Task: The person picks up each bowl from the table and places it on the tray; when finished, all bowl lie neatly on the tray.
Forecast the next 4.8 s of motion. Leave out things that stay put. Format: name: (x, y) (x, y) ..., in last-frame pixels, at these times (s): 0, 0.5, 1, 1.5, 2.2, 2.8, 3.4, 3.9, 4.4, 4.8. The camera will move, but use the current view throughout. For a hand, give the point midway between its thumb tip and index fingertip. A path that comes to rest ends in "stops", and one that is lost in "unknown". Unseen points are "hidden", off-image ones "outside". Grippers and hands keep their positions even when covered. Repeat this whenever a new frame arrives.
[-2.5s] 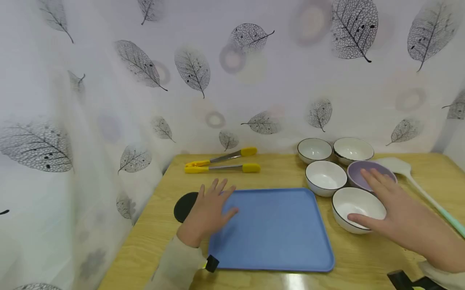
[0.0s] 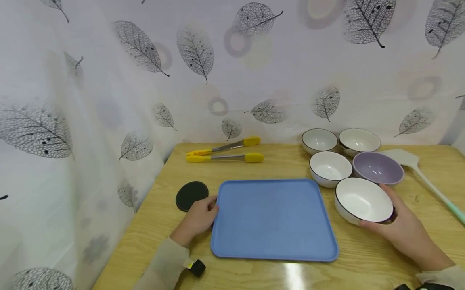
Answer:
white bowl with dark rim: (363, 201) (345, 199) (304, 186) (270, 181) (240, 186) (234, 186) stops
right hand: (371, 202) (353, 200) (311, 187) (276, 180) (243, 183) (237, 185) (235, 185) (251, 174) (289, 174) (338, 160)

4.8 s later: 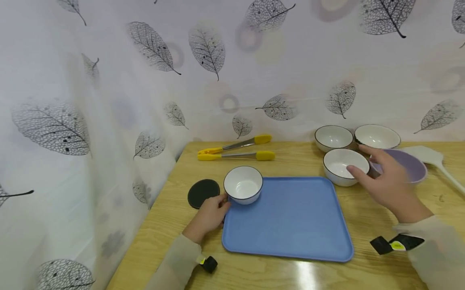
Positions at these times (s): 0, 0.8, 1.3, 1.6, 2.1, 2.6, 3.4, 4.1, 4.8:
purple bowl: (402, 166) (402, 166) (398, 167) (398, 167) (405, 165) (413, 159) (379, 155) (330, 178) (281, 213)
right hand: (354, 157) (414, 158) (408, 165) (407, 167) (413, 166) (420, 160) (386, 156) (337, 182) (289, 213)

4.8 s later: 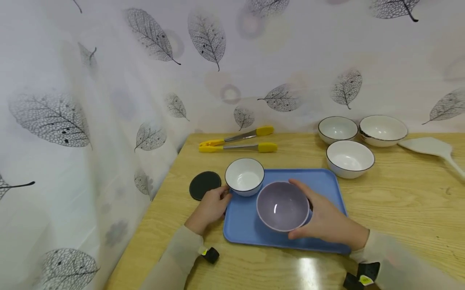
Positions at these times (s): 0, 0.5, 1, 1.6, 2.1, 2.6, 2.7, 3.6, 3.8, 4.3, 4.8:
purple bowl: (283, 206) (262, 214) (252, 216) (246, 221) (243, 221) stops
right hand: (290, 206) (267, 213) (255, 214) (250, 218) (247, 218) (252, 210) (256, 207) (334, 144) (347, 141) (355, 148) (353, 153)

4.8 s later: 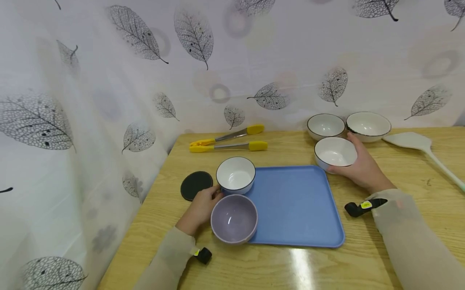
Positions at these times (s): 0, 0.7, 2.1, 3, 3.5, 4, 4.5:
white bowl with dark rim: (336, 154) (337, 153) (304, 164) (286, 172) (281, 173) (278, 173) (277, 173)
right hand: (340, 149) (342, 147) (304, 161) (286, 170) (282, 171) (279, 170) (281, 166)

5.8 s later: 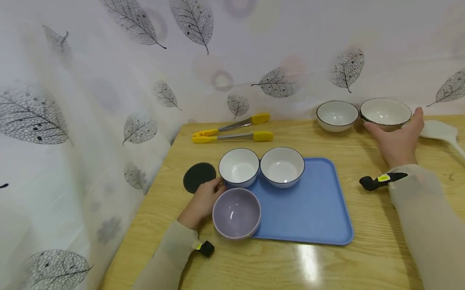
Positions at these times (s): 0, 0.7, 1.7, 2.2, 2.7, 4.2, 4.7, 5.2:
large cream bowl with patterned rim: (386, 114) (384, 112) (387, 112) (379, 122) (360, 132) (299, 217) (295, 216) (293, 217)
right hand: (396, 114) (390, 110) (394, 112) (387, 120) (369, 132) (306, 215) (301, 217) (297, 218)

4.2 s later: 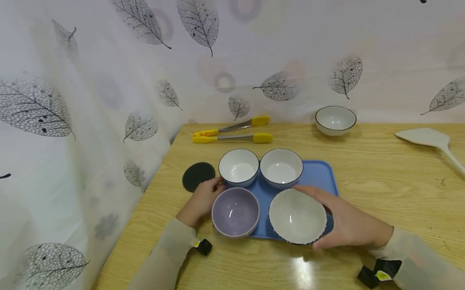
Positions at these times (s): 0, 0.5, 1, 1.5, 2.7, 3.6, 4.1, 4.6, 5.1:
large cream bowl with patterned rim: (298, 217) (294, 216) (291, 217) (288, 218) stops
right hand: (305, 215) (300, 216) (296, 217) (292, 220) (328, 157) (350, 117) (345, 117) (339, 119) (347, 124)

